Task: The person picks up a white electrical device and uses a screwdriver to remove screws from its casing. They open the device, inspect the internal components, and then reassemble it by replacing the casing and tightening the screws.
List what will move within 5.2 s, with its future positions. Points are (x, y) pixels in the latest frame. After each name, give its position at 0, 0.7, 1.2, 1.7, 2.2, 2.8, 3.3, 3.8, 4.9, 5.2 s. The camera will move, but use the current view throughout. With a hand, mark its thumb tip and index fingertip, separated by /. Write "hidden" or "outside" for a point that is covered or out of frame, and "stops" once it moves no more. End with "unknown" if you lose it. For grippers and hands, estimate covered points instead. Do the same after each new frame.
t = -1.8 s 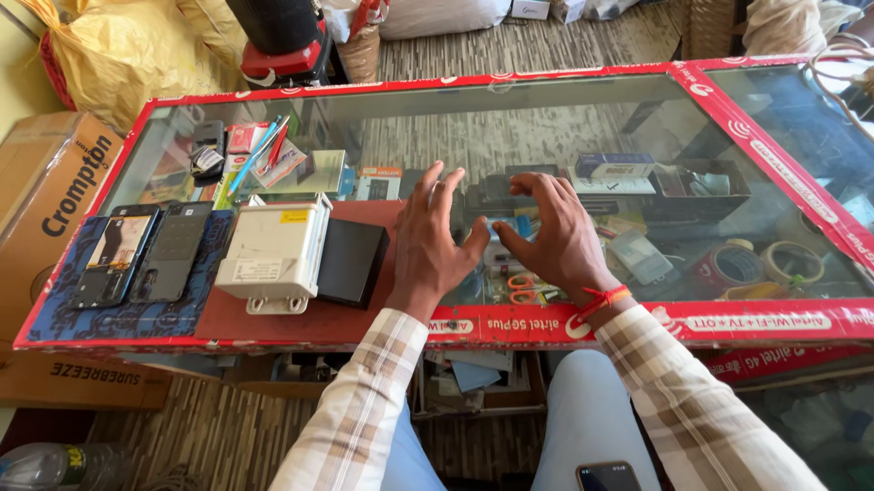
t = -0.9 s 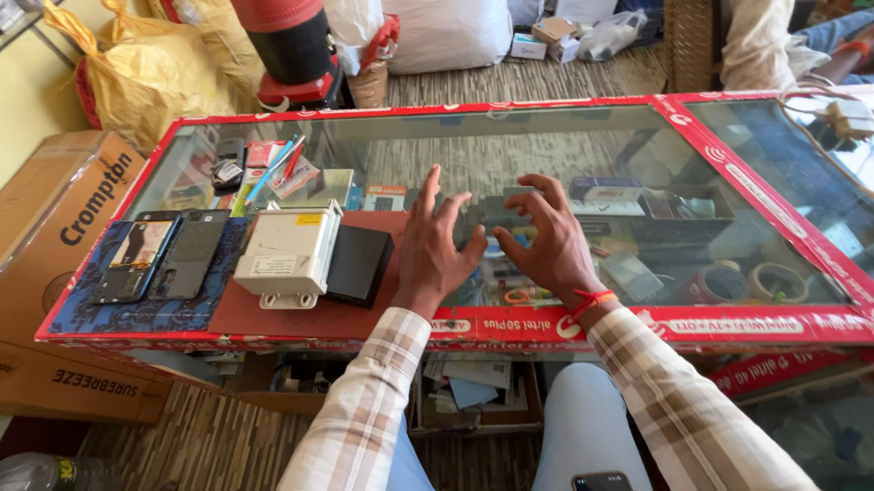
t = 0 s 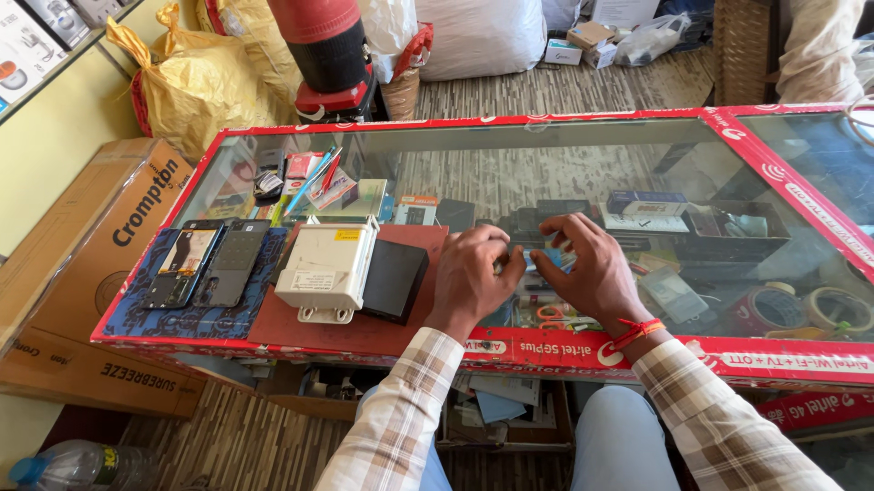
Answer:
left hand: (519, 252)/(505, 261) (521, 246)/(515, 230) (522, 250)/(517, 234) (529, 249)/(522, 238) (532, 251)/(527, 234) (532, 247)/(526, 230) (534, 246)/(528, 233) (530, 245)/(525, 238) (529, 245)/(524, 237) (532, 242)/(530, 221)
right hand: (533, 257)/(545, 229) (537, 255)/(548, 227) (541, 249)/(555, 210) (546, 250)/(560, 214) (552, 254)/(563, 218) (549, 255)/(558, 235) (679, 365)/(696, 371) (717, 381)/(727, 395) (714, 361)/(709, 371) (735, 488)/(720, 474)

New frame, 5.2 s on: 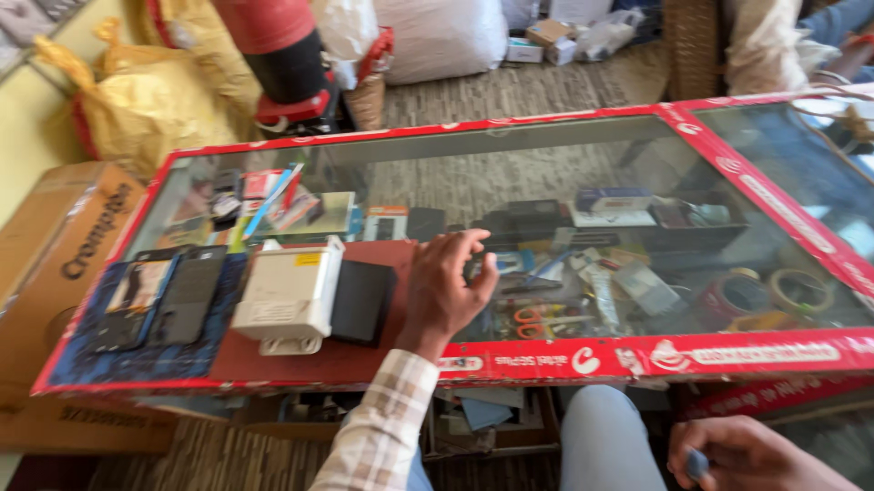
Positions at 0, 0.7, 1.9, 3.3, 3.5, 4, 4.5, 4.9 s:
white electrical device: (289, 293) (289, 293) (407, 229) (517, 243) (521, 248) (514, 246) (510, 234) (503, 223)
blue-handled screwdriver: (696, 465) (530, 175) (561, 151) (565, 162) (584, 152) (571, 160) (587, 155) (591, 160)
left hand: (489, 256)/(485, 235) (482, 252)/(472, 221) (414, 281)/(362, 207) (511, 296)/(492, 203) (505, 291)/(499, 208) (503, 271)/(481, 222) (492, 275)/(492, 199) (502, 267)/(467, 185)
right hand: (692, 478)/(678, 465) (529, 190)/(529, 142) (554, 169)/(557, 134) (546, 175)/(562, 158) (575, 154)/(587, 141) (554, 164)/(564, 157) (579, 155)/(603, 136) (578, 163)/(571, 153)

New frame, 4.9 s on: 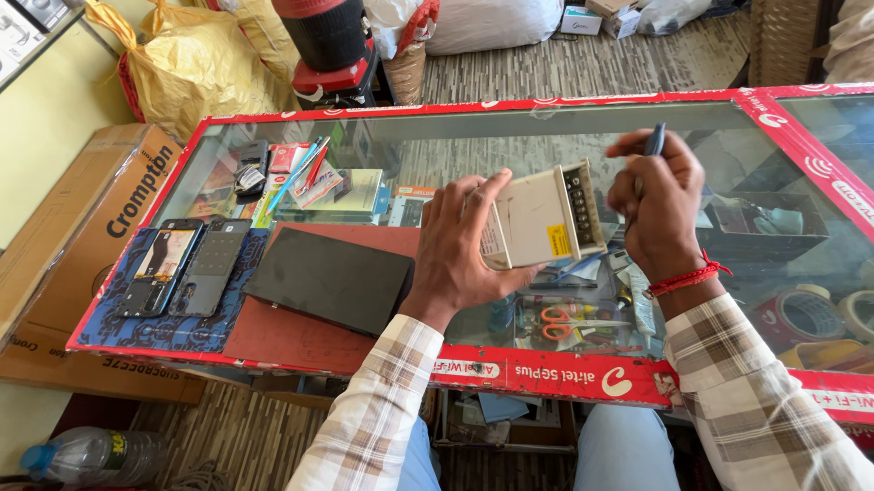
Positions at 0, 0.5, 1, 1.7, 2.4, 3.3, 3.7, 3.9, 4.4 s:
white electrical device: (541, 218) (534, 209) (554, 187) (545, 202) (537, 203) (538, 211) (541, 201) (556, 198) (554, 200)
blue-handled screwdriver: (650, 153) (589, 187) (620, 165) (606, 172) (602, 172) (614, 185) (604, 172) hidden hidden
left hand: (535, 266)/(505, 173) (532, 257)/(487, 181) (539, 256)/(474, 166) (544, 257)/(485, 173) (524, 241)/(475, 177) (510, 234)/(474, 177) (486, 223)/(473, 177) (480, 212)/(488, 186) (480, 207)/(493, 198)
right hand: (635, 155)/(628, 143) (561, 257)/(551, 148) (602, 215)/(580, 138) (617, 216)/(570, 149) (622, 195)/(559, 156) (634, 159)/(561, 161) (607, 181)/(559, 179) (627, 147)/(589, 201) (628, 142)/(586, 196)

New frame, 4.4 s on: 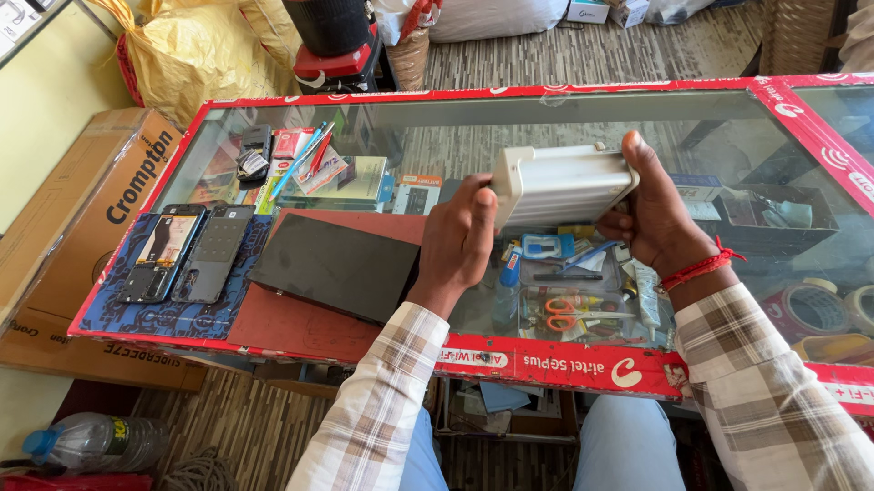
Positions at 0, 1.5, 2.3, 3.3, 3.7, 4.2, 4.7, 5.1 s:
white electrical device: (563, 187) (556, 213) (552, 212) (568, 221) (565, 234) (564, 234) (573, 230) (552, 202)
blue-handled screwdriver: hidden (632, 151) (632, 161) (627, 154) (616, 169) (638, 157) (648, 151) (623, 167)
left hand: (489, 192)/(500, 185) (515, 243)/(511, 149) (507, 234)/(518, 150) (532, 236)/(518, 166) (528, 239)/(509, 190) (536, 245)/(516, 181) (551, 238)/(522, 192) (521, 197)/(496, 195)
right hand: (640, 129)/(594, 184) (623, 167)/(611, 154) (613, 188)/(607, 164) (603, 166)/(600, 158) (583, 183)/(582, 174) (650, 138)/(633, 122) (638, 143)/(627, 142) (617, 144)/(589, 169)

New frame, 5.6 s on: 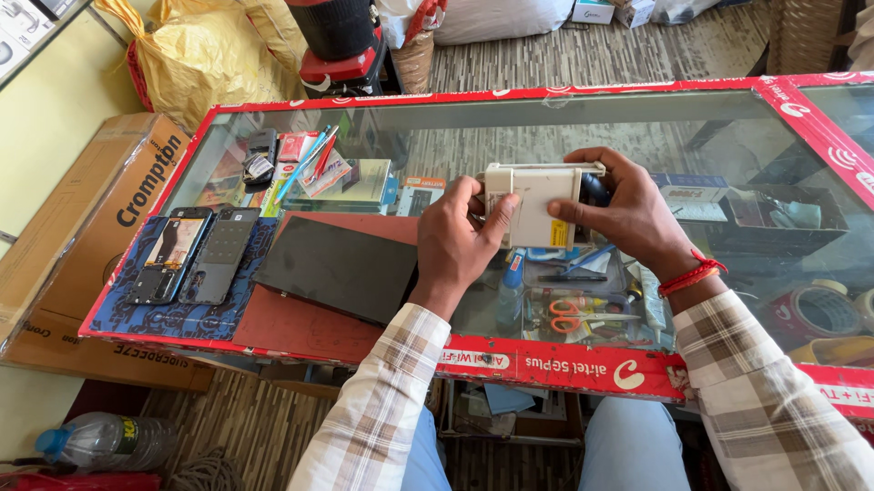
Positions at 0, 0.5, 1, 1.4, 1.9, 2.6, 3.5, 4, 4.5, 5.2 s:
white electrical device: (539, 205) (538, 205) (544, 199) (566, 194) (556, 189) (559, 204) (537, 177) (539, 178) (515, 161) (526, 162)
blue-handled screwdriver: (593, 190) (605, 188) (614, 175) (627, 166) (645, 155) (622, 170) (635, 175) (641, 173) (644, 177) (625, 155)
left hand: (516, 197)/(489, 200) (516, 198)/(487, 203) (514, 193)/(490, 190) (552, 241)/(494, 151) (525, 215)/(500, 163) (533, 225)/(516, 181) (455, 178)/(491, 221) (456, 176)/(500, 227) (432, 170)/(505, 205) (514, 209)/(492, 163)
right hand: (553, 209)/(566, 166) (568, 209)/(570, 154) (592, 193)/(581, 156) (623, 155)/(598, 181) (633, 150)/(595, 170) (596, 180)/(585, 186) (632, 185)/(584, 182) (629, 175)/(596, 188) (673, 132)/(603, 153) (673, 120)/(623, 144)

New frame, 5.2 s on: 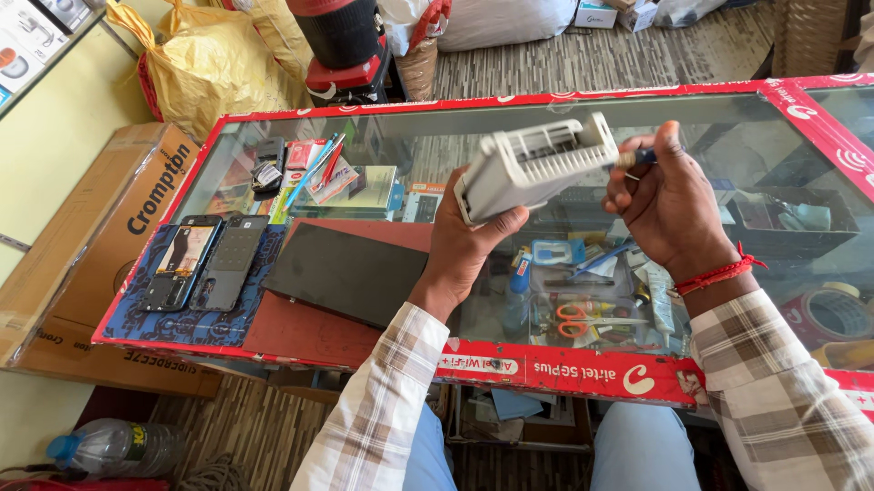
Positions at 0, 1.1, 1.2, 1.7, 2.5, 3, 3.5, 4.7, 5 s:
white electrical device: (533, 166) (576, 202) (577, 212) (549, 220) (480, 182) (479, 176) stops
blue-handled screwdriver: (631, 158) (641, 143) (637, 150) (623, 155) (620, 182) (608, 192) (605, 194) (594, 220) (600, 218)
left hand: (521, 213)/(498, 167) (556, 255)/(518, 192) (560, 259)/(530, 196) (553, 261)/(518, 170) (503, 199)/(467, 175) (511, 193)/(460, 184) (517, 192)/(463, 186) stops
right hand: (679, 123)/(629, 147) (604, 181)/(617, 141) (610, 183)/(620, 147) (634, 191)/(614, 147) (643, 168)/(625, 170) (610, 193)/(599, 197) (605, 199)/(595, 194) (595, 246)/(589, 219) (587, 245)/(609, 220)

